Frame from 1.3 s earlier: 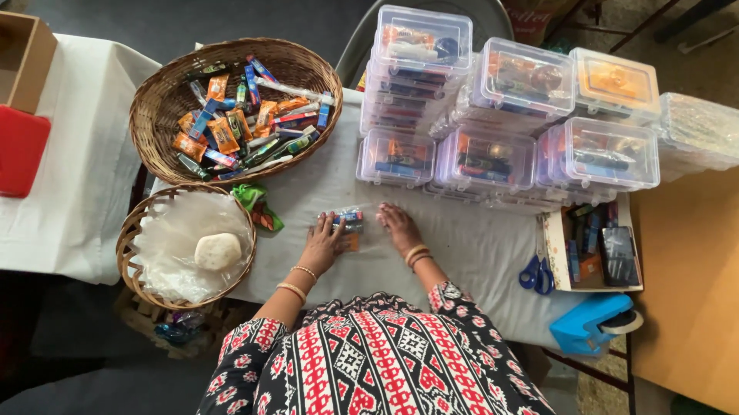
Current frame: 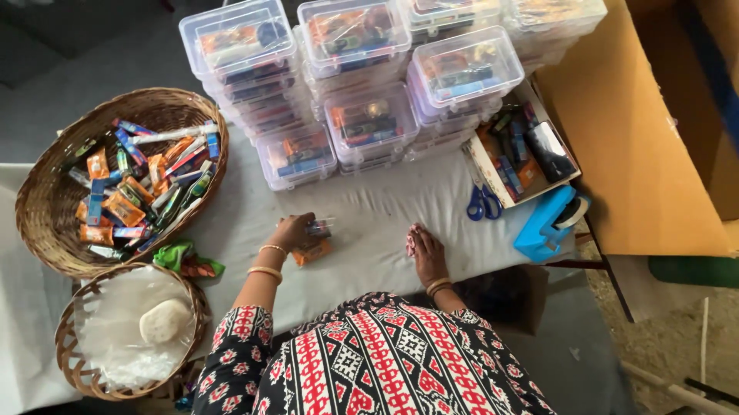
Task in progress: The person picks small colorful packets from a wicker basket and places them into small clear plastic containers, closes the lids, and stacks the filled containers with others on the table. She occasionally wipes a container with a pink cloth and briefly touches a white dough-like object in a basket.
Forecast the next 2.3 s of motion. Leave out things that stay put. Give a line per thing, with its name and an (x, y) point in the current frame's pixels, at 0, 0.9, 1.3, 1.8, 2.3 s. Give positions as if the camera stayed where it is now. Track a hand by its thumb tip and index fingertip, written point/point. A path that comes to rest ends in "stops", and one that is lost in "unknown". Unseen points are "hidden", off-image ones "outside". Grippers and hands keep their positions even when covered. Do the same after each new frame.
small pink cloth: (411, 243) (418, 241) (404, 229) (310, 153) (279, 166)
left hand: (322, 240)/(312, 226) (299, 309)/(285, 277) (305, 311)/(288, 276) (307, 308)/(286, 278) (308, 298)/(290, 279)
right hand: (416, 248)/(412, 228) (421, 239)/(417, 226) (406, 230)/(401, 216) (310, 173)/(306, 153) (284, 178)/(272, 159)

